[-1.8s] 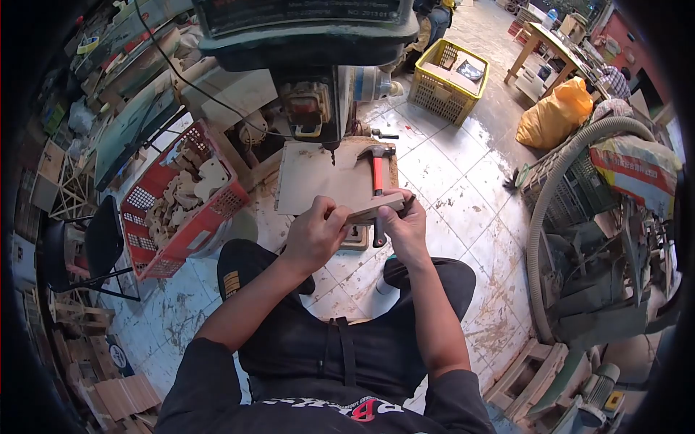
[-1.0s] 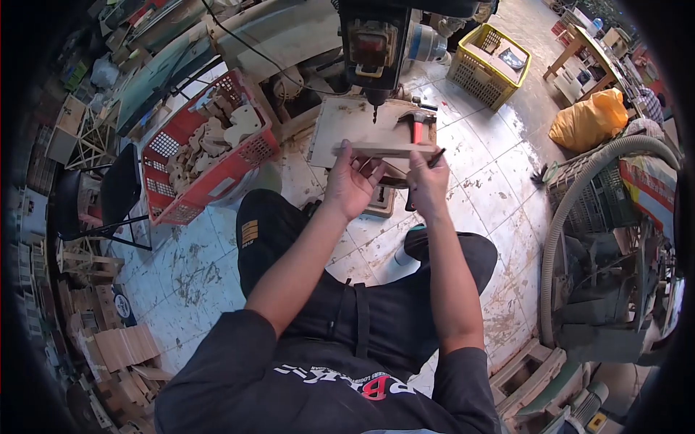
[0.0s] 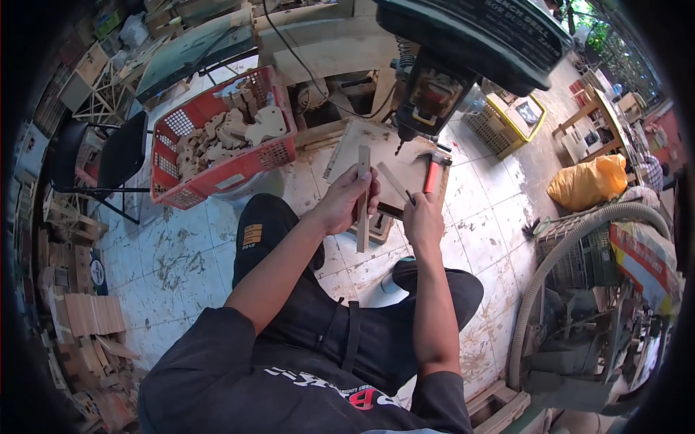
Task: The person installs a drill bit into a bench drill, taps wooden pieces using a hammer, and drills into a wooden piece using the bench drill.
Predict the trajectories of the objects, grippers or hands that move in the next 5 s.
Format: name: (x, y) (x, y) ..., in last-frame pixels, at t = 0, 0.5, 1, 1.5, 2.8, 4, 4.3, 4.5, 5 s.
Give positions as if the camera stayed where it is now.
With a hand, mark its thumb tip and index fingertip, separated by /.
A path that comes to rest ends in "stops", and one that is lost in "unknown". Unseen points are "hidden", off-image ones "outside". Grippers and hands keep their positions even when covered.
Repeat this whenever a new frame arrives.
claw hammer with orange and black handle: (431, 180) (431, 180) (432, 187) (449, 241) (393, 260) stops
bundle of wooden sticks: (364, 199) (373, 208) (347, 214) (345, 225) (366, 191) (402, 191) (409, 194) (390, 192) (384, 185)
thin flat pale strip: hidden hidden hidden hidden (366, 176) (460, 202) (493, 222) (502, 227) (440, 261)
dark pencil-like rod: (410, 199) (392, 218) (430, 199) hidden hidden hidden hidden hidden hidden
left hand: (367, 174)/(375, 177) (369, 186)/(386, 183) (362, 190)/(364, 192) (366, 208)/(367, 209) (372, 199)/(367, 193) (402, 199)/(411, 186) (411, 197)/(416, 182) (386, 179)/(398, 170) (349, 159)/(348, 160)
right hand: (410, 204)/(416, 198) (384, 218)/(385, 221) (421, 204)/(435, 203) (442, 243)/(444, 250) (374, 183)/(372, 184) (471, 222)/(473, 219) (492, 249)/(495, 252) (495, 248)/(495, 250) (462, 265)/(462, 263)

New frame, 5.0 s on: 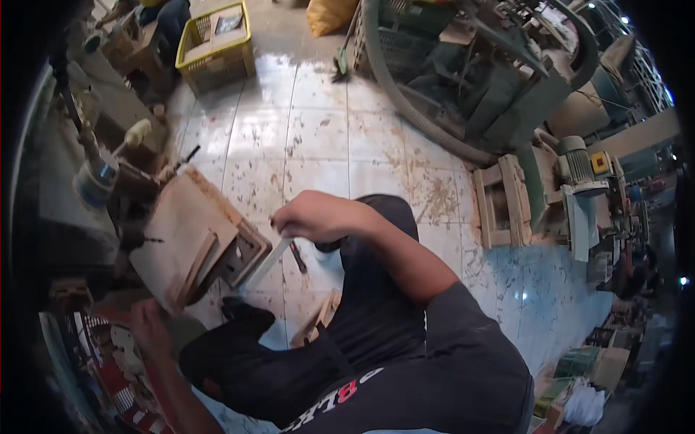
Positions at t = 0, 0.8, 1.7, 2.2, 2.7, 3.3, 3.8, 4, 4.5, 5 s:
claw hammer with orange and black handle: (296, 254) (288, 236) (279, 190) (231, 248) (229, 251) (232, 257) (235, 251) (238, 258) (227, 275) (230, 273)
thin flat pale strip: (268, 264) (202, 307) (220, 305) (222, 286) (223, 287) (223, 283) (224, 292) stops
left hand: (153, 301)/(155, 299) (204, 311)/(206, 302) (215, 298)/(219, 291) (225, 291)/(223, 276) (227, 296)/(224, 278) (229, 296)/(221, 282) (230, 301)/(228, 287) (229, 301)/(226, 286) (230, 302)/(220, 286) (230, 301)/(220, 287)
right hand: (285, 236)/(284, 232) (284, 243)/(290, 234) (276, 196)/(284, 194) (242, 254)/(219, 232) (234, 259)/(220, 241) (237, 257)/(221, 242) (242, 259)/(227, 242) (246, 267)/(230, 249) (239, 281)/(216, 265) (242, 281)/(220, 265)

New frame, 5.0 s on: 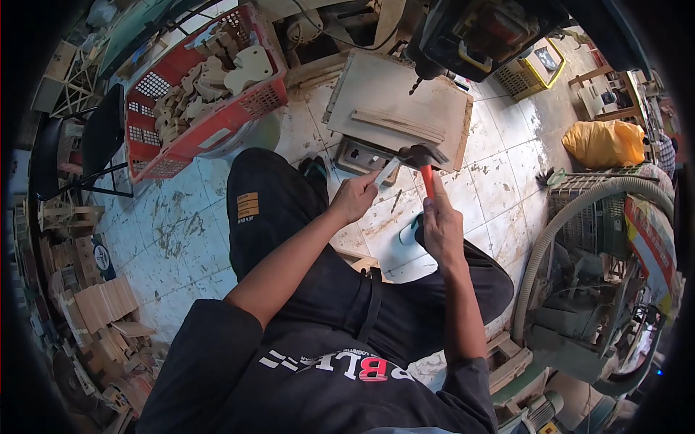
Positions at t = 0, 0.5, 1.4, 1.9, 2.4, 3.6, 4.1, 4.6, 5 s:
claw hammer with orange and black handle: (429, 187) (423, 190) (422, 234) (422, 229) (403, 201) (412, 230) (419, 251) (418, 250) (440, 242)
thin flat pale strip: (382, 176) (382, 177) (373, 208) (362, 171) (367, 172) (366, 205) (370, 199) (375, 196) (366, 179)
left hand: (376, 185)/(380, 168) (375, 185)/(381, 170) (359, 225)/(388, 222) (363, 186)/(367, 192) (367, 178)/(359, 188) (371, 205)/(373, 204) (381, 200)/(379, 198) (378, 198)/(384, 202) (365, 184)/(380, 183)
right hand: (427, 202)/(432, 174) (419, 208)/(425, 180) (399, 245)/(406, 233) (408, 231)/(409, 230) (397, 217)/(409, 189) (387, 234)/(403, 216) (396, 263)/(407, 233) (388, 264)/(406, 234) (424, 244)/(434, 224)

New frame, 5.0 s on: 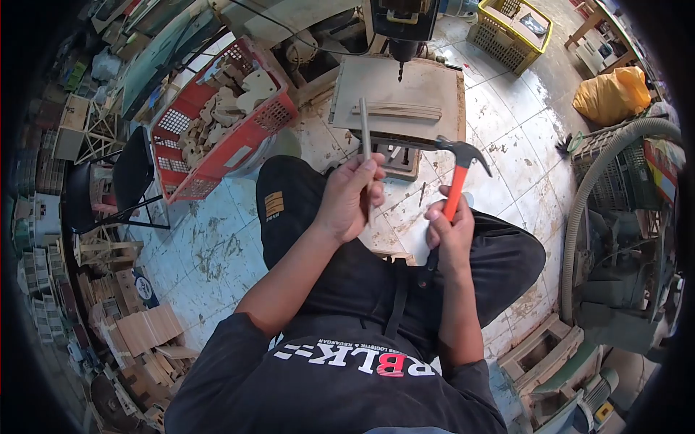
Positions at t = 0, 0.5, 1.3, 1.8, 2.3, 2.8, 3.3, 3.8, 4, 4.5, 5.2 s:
claw hammer with orange and black handle: (451, 204) (470, 165) (441, 174) (441, 177) (441, 177) (441, 177) hidden hidden hidden hidden hidden
thin flat pale strip: (367, 157) (364, 83) (376, 79) (376, 79) (376, 79) hidden hidden hidden hidden hidden hidden
left hand: (363, 158)/(378, 156) (343, 86)/(342, 77) (314, 128)/(312, 113) (258, 194)/(255, 195) (307, 169)/(305, 174) (363, 60)/(345, 54) (596, 362)/(597, 349) unknown
right hand: (434, 208)/(442, 189) (468, 161)/(468, 163) (445, 168)/(448, 169) (518, 211)/(525, 201) (515, 259)/(519, 260) (514, 364)/(510, 364) outside outside outside outside outside

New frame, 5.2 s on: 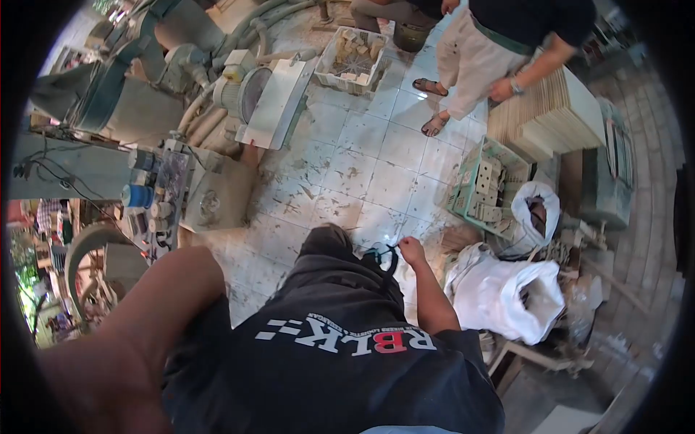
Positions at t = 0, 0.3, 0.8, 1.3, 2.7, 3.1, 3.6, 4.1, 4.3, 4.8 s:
right hand: (399, 243)/(401, 243) (396, 179)/(397, 183) (385, 80)/(387, 85) (413, 35)/(414, 40) outside outside outside outside outside (452, 5)/(453, 5)

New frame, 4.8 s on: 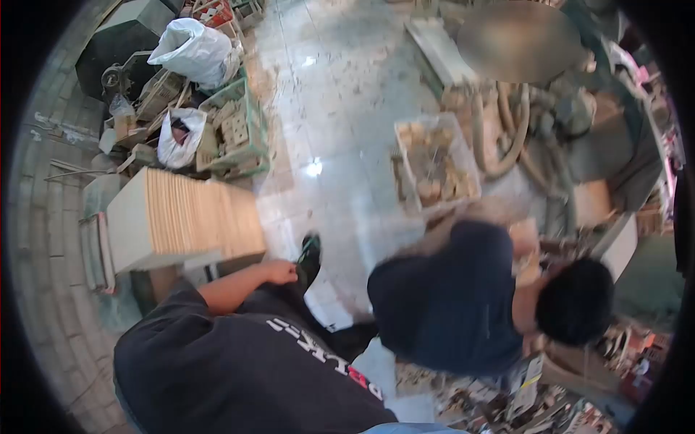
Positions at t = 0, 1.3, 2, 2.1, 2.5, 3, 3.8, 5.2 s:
left hand: (296, 279)/(291, 277) outside outside outside outside outside outside outside
right hand: (383, 374)/(383, 377) outside outside outside outside outside outside outside

